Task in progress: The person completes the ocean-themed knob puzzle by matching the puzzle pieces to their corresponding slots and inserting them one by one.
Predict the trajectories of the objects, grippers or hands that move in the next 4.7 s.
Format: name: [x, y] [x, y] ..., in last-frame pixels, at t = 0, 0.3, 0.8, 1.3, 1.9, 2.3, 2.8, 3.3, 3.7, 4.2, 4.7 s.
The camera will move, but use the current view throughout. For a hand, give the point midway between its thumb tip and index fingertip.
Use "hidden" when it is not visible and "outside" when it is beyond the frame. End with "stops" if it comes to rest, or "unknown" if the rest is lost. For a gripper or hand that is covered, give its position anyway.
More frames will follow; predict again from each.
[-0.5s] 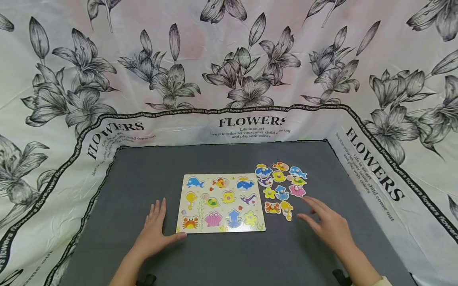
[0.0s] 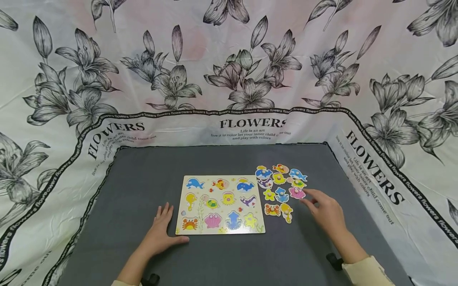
light blue whale puzzle piece: [297, 175] [297, 175] [297, 175] [295, 174] [294, 173] [294, 173] [296, 172] [289, 170] [283, 168] [270, 167] [255, 164]
right hand: [303, 195] [304, 188] [304, 178] [301, 172] [300, 172] [299, 171] [301, 169] [294, 168] [288, 167] [275, 165] [260, 163]

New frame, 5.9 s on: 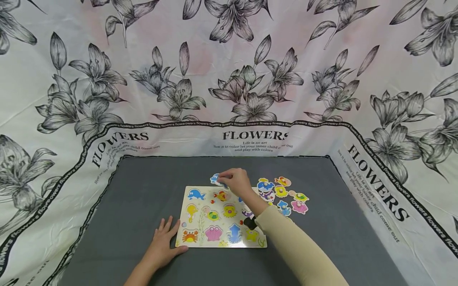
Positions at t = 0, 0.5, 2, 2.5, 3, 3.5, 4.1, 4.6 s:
light blue whale puzzle piece: [216, 179] [203, 185] [194, 193] stops
right hand: [221, 178] [208, 184] [201, 190] [199, 191] [198, 193] [197, 193] [197, 193] [200, 186]

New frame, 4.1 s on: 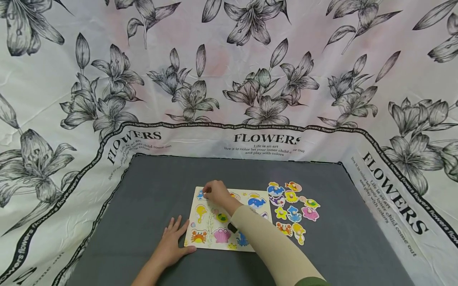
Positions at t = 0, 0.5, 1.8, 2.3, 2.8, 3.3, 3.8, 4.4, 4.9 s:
right hand: [207, 193] [210, 187] [246, 175] [264, 174] [281, 174] [290, 177] [297, 182] [295, 183] [295, 179]

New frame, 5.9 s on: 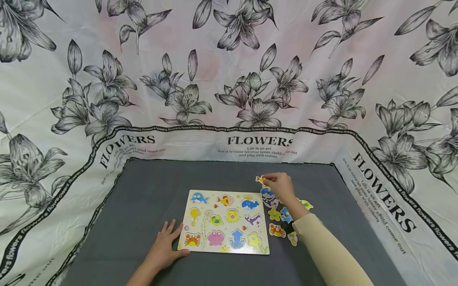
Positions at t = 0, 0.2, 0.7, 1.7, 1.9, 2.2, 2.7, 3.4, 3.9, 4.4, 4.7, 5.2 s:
orange fish puzzle piece: [261, 180] [254, 180] [238, 184] [225, 196] [223, 199] stops
right hand: [266, 178] [259, 179] [243, 182] [230, 193] [228, 196] [227, 197] [226, 199] [232, 186] [245, 180] [264, 179] [269, 184] [271, 189]

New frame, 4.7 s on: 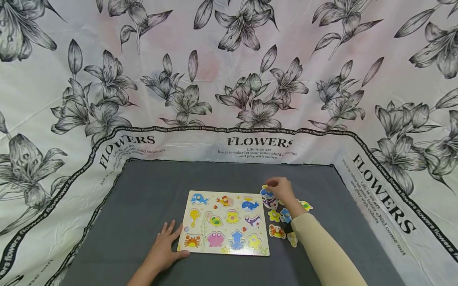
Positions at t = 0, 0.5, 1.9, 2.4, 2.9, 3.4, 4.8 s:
dark blue dolphin puzzle piece: [267, 193] [266, 192] [256, 196] [249, 204] stops
right hand: [269, 185] [271, 190] [260, 193] [253, 200] [251, 202] [252, 200] [288, 208]

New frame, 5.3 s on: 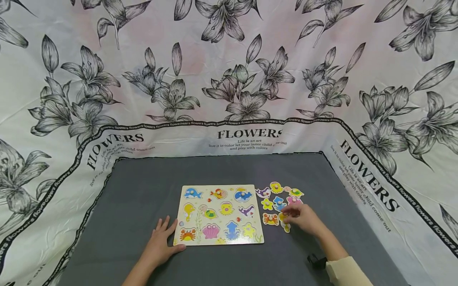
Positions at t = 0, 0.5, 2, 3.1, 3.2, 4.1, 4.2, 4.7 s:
yellow seahorse puzzle piece: [285, 222] [284, 222] [257, 199] [202, 201] [198, 202] [187, 213] stops
right hand: [285, 215] [285, 220] [257, 199] [203, 198] [199, 200] [189, 210] stops

